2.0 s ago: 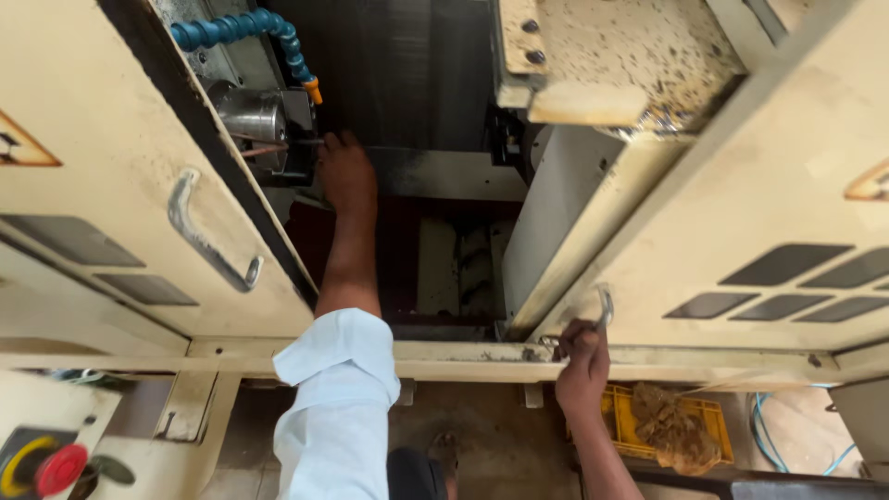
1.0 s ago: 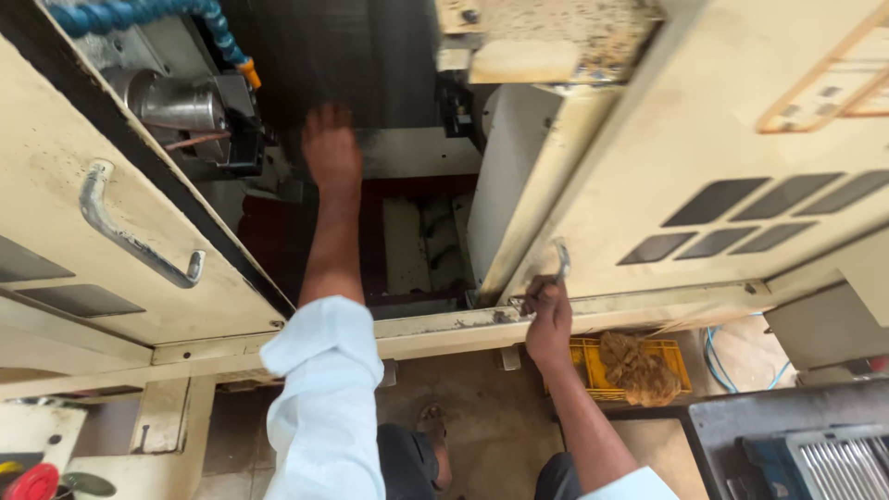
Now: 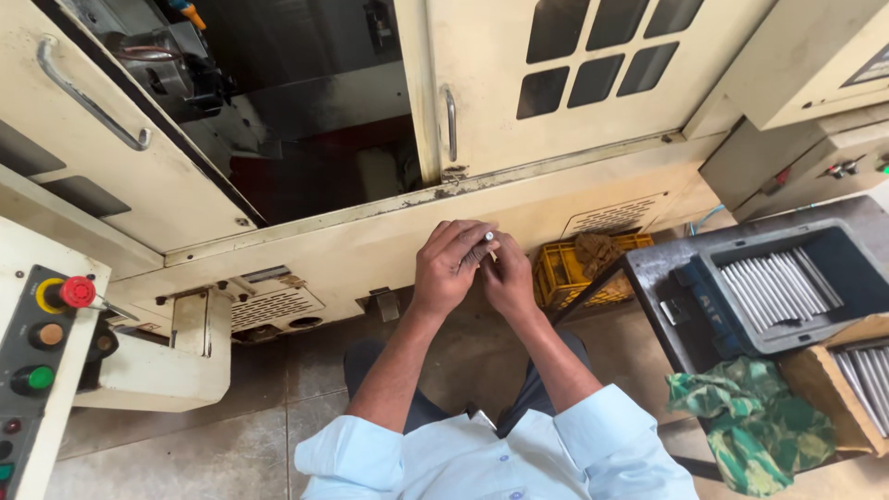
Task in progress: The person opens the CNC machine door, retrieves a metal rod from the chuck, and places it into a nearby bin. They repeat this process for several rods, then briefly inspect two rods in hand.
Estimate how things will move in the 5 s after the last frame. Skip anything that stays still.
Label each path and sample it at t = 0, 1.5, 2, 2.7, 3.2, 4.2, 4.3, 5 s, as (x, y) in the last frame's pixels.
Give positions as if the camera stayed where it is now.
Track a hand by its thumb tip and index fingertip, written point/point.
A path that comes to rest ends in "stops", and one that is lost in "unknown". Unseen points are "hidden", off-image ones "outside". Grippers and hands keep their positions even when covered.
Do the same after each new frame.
machined steel rod: (489, 243) (479, 254) (480, 260) (631, 280) (807, 262) (758, 238) hidden hidden
left hand: (494, 244)/(489, 222) (467, 250)/(476, 242) (470, 251)/(476, 241) (584, 281)/(589, 258) (668, 325)/(670, 317) (642, 309)/(644, 305) (648, 310)/(651, 305) (857, 394)/(860, 385)
right hand: (483, 252)/(484, 231) (481, 259)/(467, 233) (475, 265)/(464, 242) (634, 306)/(629, 266) (794, 275)/(812, 264) (758, 242)/(762, 218) (734, 256)/(736, 230) outside

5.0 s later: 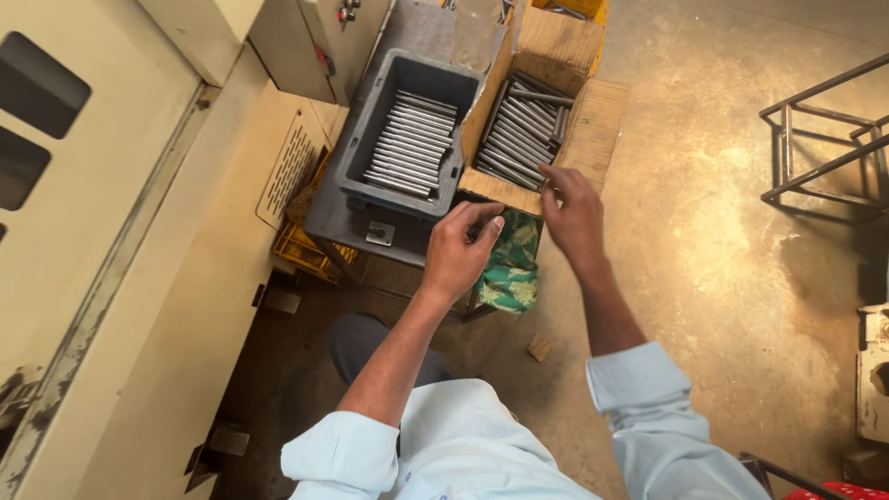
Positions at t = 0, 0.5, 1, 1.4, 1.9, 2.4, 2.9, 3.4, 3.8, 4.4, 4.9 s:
cream sliding machine door with windows: (62, 167) (62, 167) (62, 167) (62, 167) (62, 167) (62, 167) (62, 167) (62, 167) outside outside outside
steel rod blank: hidden hidden hidden hidden (516, 149) (467, 179) (118, 461) outside outside outside outside
steel rod blank: hidden hidden hidden hidden (522, 144) (478, 176) (128, 446) outside outside outside outside
left hand: (502, 221)/(500, 207) (518, 189)/(516, 177) (497, 199)/(494, 186) (479, 223)/(477, 209) (470, 244)/(469, 230) (435, 253)/(427, 226) (132, 473)/(110, 461) outside unknown
right hand: (547, 186)/(542, 165) (513, 167)/(528, 152) (511, 169)/(526, 150) (508, 173)/(517, 154) (513, 168)/(524, 154) (483, 201)/(474, 169) (187, 448)/(147, 438) outside outside outside outside

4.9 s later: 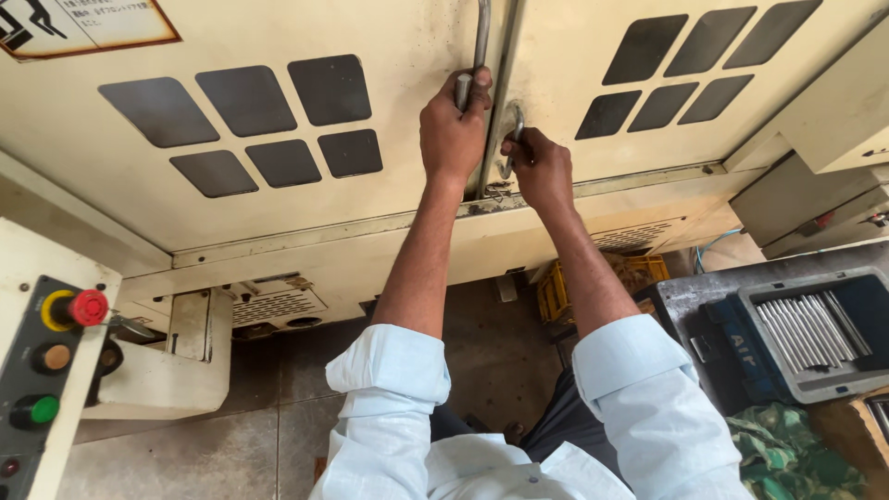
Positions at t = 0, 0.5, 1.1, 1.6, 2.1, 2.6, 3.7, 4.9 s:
cream sliding machine door with windows: (285, 90) (315, 63) (321, 62) (356, 69) (359, 68) (349, 64) (317, 62) (320, 56)
cream sliding machine door with windows: (653, 69) (659, 55) (659, 56) (646, 64) (651, 56) (656, 53) (666, 47) (671, 46)
steel rod blank: (463, 90) (480, 81) (489, 85) (484, 92) (492, 94) stops
steel rod blank: (467, 83) (483, 73) (493, 78) (489, 86) stops
left hand: (483, 75)/(485, 84) (503, 66)/(505, 73) (515, 65)/(515, 75) (511, 71)/(511, 84) (515, 71)/(516, 83) (514, 71)/(513, 75) stops

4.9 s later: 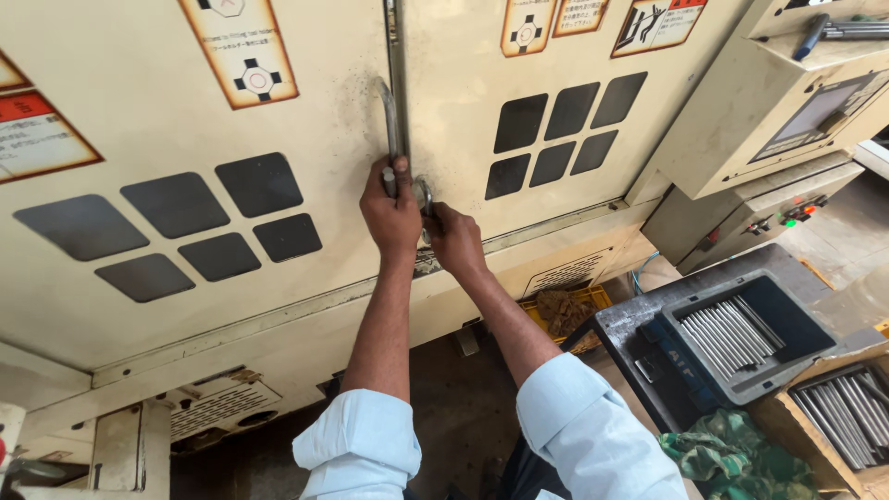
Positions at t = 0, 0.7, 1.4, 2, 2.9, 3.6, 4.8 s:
cream sliding machine door with windows: (215, 167) (226, 168) (222, 168) (205, 162) (242, 157) stops
cream sliding machine door with windows: (542, 118) (546, 116) (560, 113) (640, 81) (669, 67) stops
steel rod blank: (389, 181) (394, 183) (393, 182) (385, 180) (453, 205) (457, 171) (518, 162)
steel rod blank: (389, 172) (395, 175) (393, 173) (385, 170) (453, 194) (460, 166) (527, 154)
machined steel rod: hidden hidden hidden (510, 82) (510, 82) (498, 84) (528, 200)
left hand: (403, 158)/(403, 160) (407, 159)/(411, 161) (406, 161)/(405, 160) (397, 162)/(396, 157) (461, 182)/(456, 165) (473, 157)/(476, 158) (539, 157)/(535, 156)
right hand: (427, 218)/(429, 210) (431, 218)/(434, 209) (441, 212)/(442, 206) (547, 172)/(549, 170) (513, 130)/(502, 130) (493, 69)/(480, 72) (530, 184)/(519, 171)

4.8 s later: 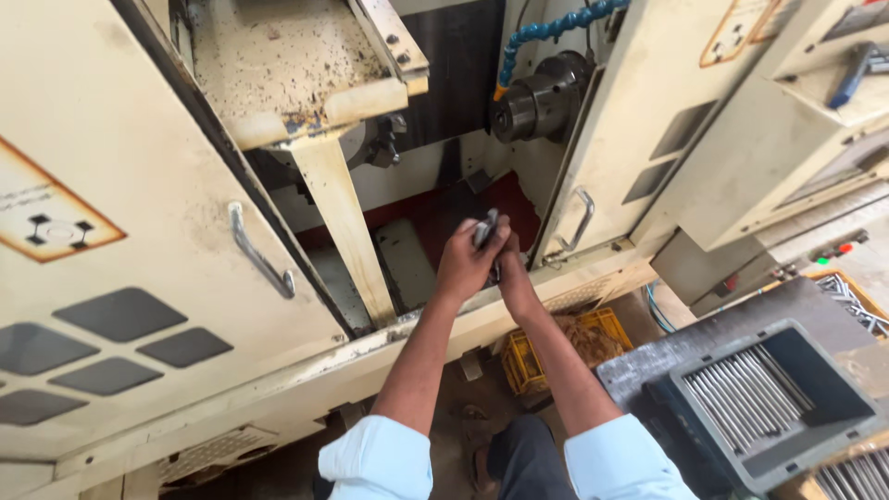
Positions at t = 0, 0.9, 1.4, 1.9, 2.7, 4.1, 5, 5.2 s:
cream sliding machine door with windows: (132, 264) (132, 264) (132, 264) (132, 264) (132, 264) (132, 264) (132, 264) (75, 293)
steel rod blank: (481, 233) (460, 242) (459, 219) (473, 109) (481, 119) (488, 121) stops
steel rod blank: (490, 224) (492, 261) (516, 225) (609, 200) (609, 208) (605, 213) (426, 303) (394, 286)
machined steel rod: (496, 271) (476, 265) (501, 241) hidden hidden hidden (409, 316) (356, 323)
left hand: (502, 231)/(502, 223) (475, 220)/(475, 241) (460, 204)/(450, 204) (466, 83)/(451, 95) (475, 123)/(452, 113) (483, 151)/(474, 120) (391, 301)/(339, 276) (297, 242)/(268, 226)
right hand: (499, 250)/(488, 233) (481, 275)/(483, 282) (516, 245)/(519, 241) (589, 200)/(587, 206) (591, 202)/(589, 207) (586, 206)/(584, 209) (405, 321)/(405, 306) (371, 300)/(374, 287)

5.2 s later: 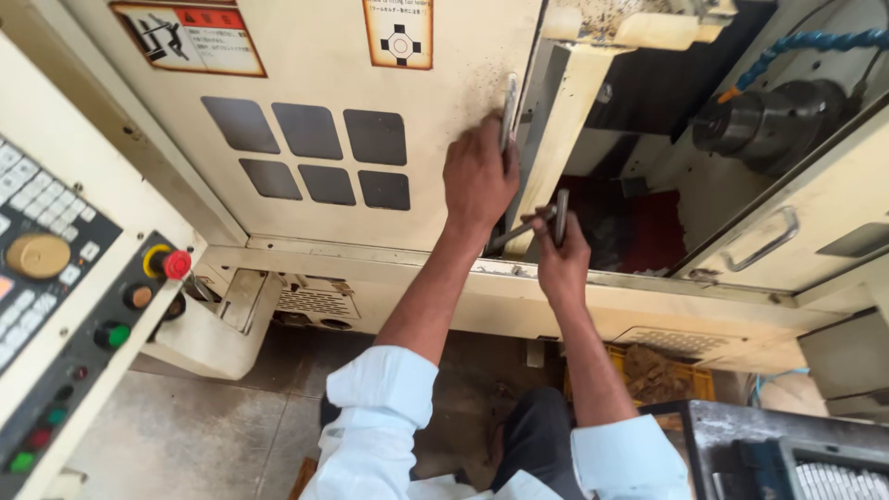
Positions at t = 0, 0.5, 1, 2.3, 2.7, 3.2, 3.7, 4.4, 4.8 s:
cream sliding machine door with windows: (340, 111) (274, 102) (159, 48) (178, 79) (183, 94) (186, 95) (172, 90) (187, 96) (165, 107)
cream sliding machine door with windows: (827, 215) (827, 215) (827, 215) (827, 215) (827, 215) (827, 215) (827, 215) (827, 215) (842, 246)
steel rod blank: (560, 218) (474, 149) (450, 92) (387, 95) (378, 90) (375, 92) (373, 93) (411, 167) (727, 283)
machined steel rod: (517, 232) (451, 178) (415, 100) (357, 82) (353, 82) (351, 81) (350, 83) (349, 97) (349, 97)
left hand: (512, 139)/(501, 114) (415, 141)/(403, 128) (266, 113)/(256, 112) (253, 118)/(245, 119) (237, 118)/(234, 117) (237, 116)/(235, 115) (235, 119)/(231, 119) (244, 126)/(229, 122) (254, 141)/(251, 137)
right hand: (536, 220)/(541, 213) (465, 156)/(470, 147) (430, 78)/(441, 75) (369, 74)/(375, 83) (360, 79)/(363, 89) (358, 80)/(365, 103) (357, 81)/(362, 102) (392, 163)/(397, 151) (718, 256)/(710, 249)

